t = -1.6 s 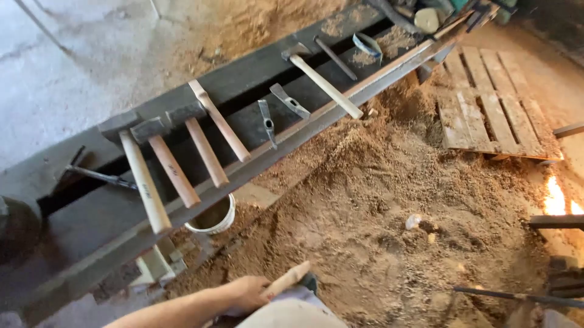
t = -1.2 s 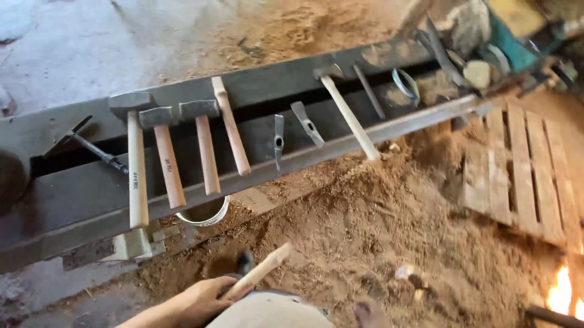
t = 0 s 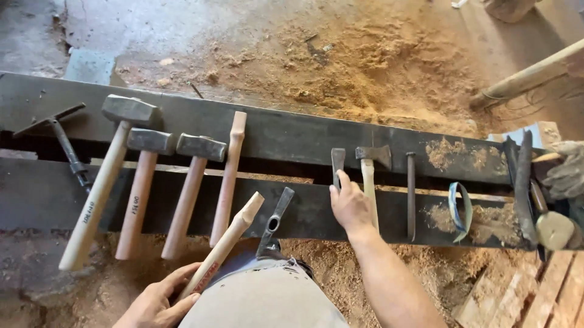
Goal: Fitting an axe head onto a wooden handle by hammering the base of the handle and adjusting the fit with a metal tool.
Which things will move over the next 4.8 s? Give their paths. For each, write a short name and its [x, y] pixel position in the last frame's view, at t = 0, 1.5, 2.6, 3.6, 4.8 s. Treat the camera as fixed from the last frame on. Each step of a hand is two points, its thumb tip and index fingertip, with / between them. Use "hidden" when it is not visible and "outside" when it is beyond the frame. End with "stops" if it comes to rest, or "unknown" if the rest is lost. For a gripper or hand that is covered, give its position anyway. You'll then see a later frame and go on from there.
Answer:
pale wooden handle with red lettering: [222, 248] [221, 254] [264, 264] [287, 160] [313, 136]
narrow dark metal pick head: [275, 222] [285, 170] [286, 173] [288, 173] [284, 192]
left hand: [199, 295]/[204, 265] [212, 299]/[211, 267] [262, 326]/[270, 283] [307, 163]/[301, 165] [316, 154]/[307, 149]
right hand: [332, 187]/[341, 172] [279, 179]/[277, 162] [284, 184]/[283, 160] [283, 185]/[281, 160] [284, 184]/[289, 178]

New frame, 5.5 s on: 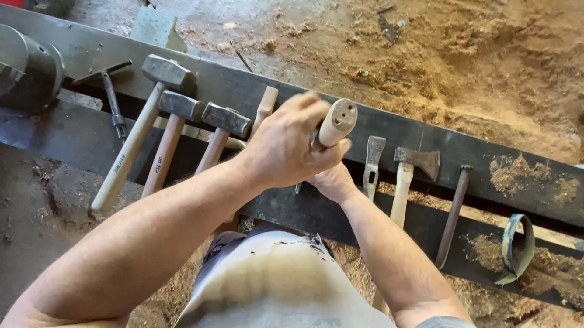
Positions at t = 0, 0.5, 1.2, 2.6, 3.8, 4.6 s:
pale wooden handle with red lettering: [330, 129] [347, 143] [335, 131] [270, 200] [323, 139] [288, 189]
narrow dark metal pick head: [299, 186] hidden hidden [311, 156] hidden hidden
hatchet with long pale handle: [400, 202] [400, 202] [400, 202] [400, 202] [400, 202] [397, 221]
left hand: [336, 148]/[324, 133] [382, 146]/[370, 141] [372, 126]/[359, 127] [255, 244]/[259, 243] [345, 140]/[345, 134] [321, 204]/[326, 175]
right hand: [294, 166]/[308, 159] [294, 173]/[308, 162] [292, 174]/[305, 152] [310, 170]/[305, 148] [399, 189]/[416, 170] [386, 215]/[410, 195]

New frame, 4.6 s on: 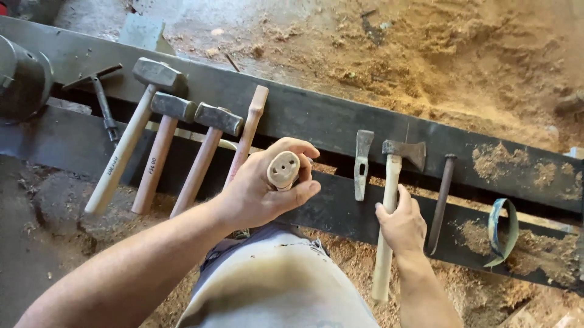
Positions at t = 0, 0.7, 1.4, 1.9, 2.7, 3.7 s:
pale wooden handle with red lettering: [282, 172] [261, 200] [265, 184] [281, 188] [254, 199] [277, 201]
narrow dark metal pick head: hidden [280, 192] [293, 174] [265, 189] [216, 216] [254, 240]
hatchet with long pale handle: [389, 211] [397, 178] [403, 192] [404, 212] stops
small sledgehammer with pinkish handle: [200, 164] [200, 164] [200, 164] [200, 164] [204, 164] [115, 139]
left hand: [314, 185]/[316, 157] [291, 248]/[290, 145] [290, 204]/[288, 178] [293, 207]/[293, 165] [202, 199]/[196, 179] [48, 302]/[46, 261]
right hand: [378, 206]/[399, 187] [380, 187]/[392, 155] [393, 196]/[409, 182] [315, 225]/[329, 160] [231, 189]/[243, 202] [244, 193]/[261, 207]

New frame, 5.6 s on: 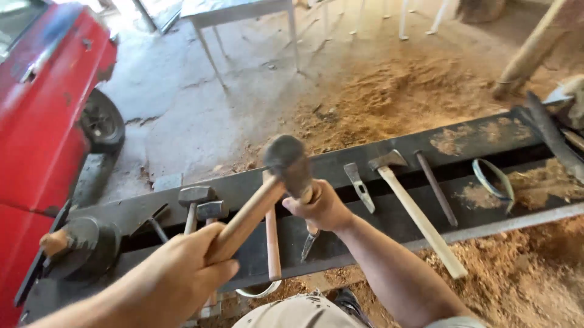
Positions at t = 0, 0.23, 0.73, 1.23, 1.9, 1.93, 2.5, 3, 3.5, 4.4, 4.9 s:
pale wooden handle with red lettering: [311, 208] [308, 199] [315, 205] [304, 202] [304, 205] [303, 205] [304, 204] [305, 206] [302, 204] [296, 199] [278, 191]
narrow dark metal pick head: [309, 241] [311, 238] [313, 238] [294, 235] [282, 225] [282, 225] [280, 220] [280, 222] [278, 222] [278, 225] [295, 224]
small sledgehammer with pinkish handle: [248, 217] [217, 143] [255, 215] [227, 215] [242, 220] [242, 219] [242, 228] stops
left hand: [235, 263]/[221, 260] [225, 246]/[211, 251] [244, 270]/[237, 272] [228, 244]/[221, 249] [237, 240]/[233, 231] [237, 239]/[234, 230] [162, 249]/[176, 257] [160, 304]/[196, 307] [184, 292]/[227, 284] [280, 247]/[276, 233] [291, 193]/[288, 187]
right hand: [286, 198]/[310, 202] [287, 198]/[303, 201] [289, 200]/[316, 202] [287, 200]/[295, 203] [292, 202]/[306, 206] [293, 201]/[306, 205] [298, 205]/[305, 203] [298, 204]/[306, 203] [292, 201]/[307, 204] [278, 202]/[290, 203] [298, 220]/[293, 196]

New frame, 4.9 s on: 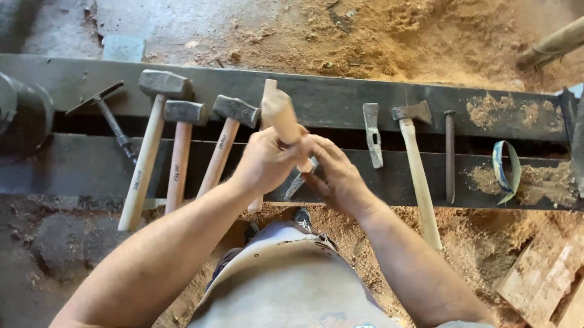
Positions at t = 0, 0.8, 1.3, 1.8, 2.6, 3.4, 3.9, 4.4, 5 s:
pale wooden handle with red lettering: [287, 130] [214, 183] [191, 195] [172, 198] [318, 92] [320, 89] [321, 100] [323, 104] [331, 108]
narrow dark metal pick head: [300, 179] [278, 196] [262, 201] [303, 164] [343, 114] [306, 149] [291, 130] [290, 138] [318, 160]
small sledgehammer with pinkish handle: [222, 150] [222, 150] [222, 150] [222, 150] [222, 150] [222, 150] [222, 150] [223, 149] [197, 122]
left hand: [308, 142]/[303, 129] [170, 173]/[206, 176] [151, 190]/[188, 187] [124, 200]/[155, 184] [341, 70]/[331, 86] [345, 80]/[331, 82] [275, 149]/[265, 126] [221, 185]/[207, 166] [203, 173]/[201, 157]
right hand: [303, 173]/[304, 140] [284, 231]/[275, 210] [264, 232]/[258, 224] [304, 184]/[290, 173] [336, 187]/[331, 181] [310, 99]/[333, 45] [307, 74]/[318, 85] [316, 70]/[326, 83] [311, 80]/[324, 97]

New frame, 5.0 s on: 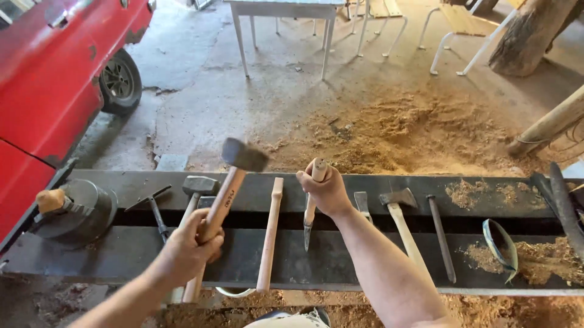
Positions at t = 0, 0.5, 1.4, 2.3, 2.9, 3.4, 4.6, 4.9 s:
pale wooden handle with red lettering: [314, 191] [316, 183] [315, 186] [316, 186] [310, 184] [309, 186] [310, 241] [288, 259]
narrow dark metal pick head: [308, 230] [312, 231] [316, 228] [313, 224] [293, 206] [285, 209] [230, 251] [227, 251]
small sledgehammer with pinkish handle: [222, 205] [253, 99] [282, 182] [251, 175] [216, 276] [227, 240] stops
left hand: [222, 239]/[222, 228] [241, 175]/[224, 187] [270, 229]/[258, 235] [244, 246]/[228, 247] [213, 308]/[212, 313] [228, 265]/[222, 257] [246, 264]/[252, 259] [211, 278]/[214, 253]
right hand: [299, 173]/[308, 184] [300, 174]/[313, 183] [297, 178]/[316, 185] [302, 177]/[312, 182] [300, 178]/[306, 181] [297, 177]/[308, 181] [366, 236]/[357, 227] [351, 246]/[322, 254]

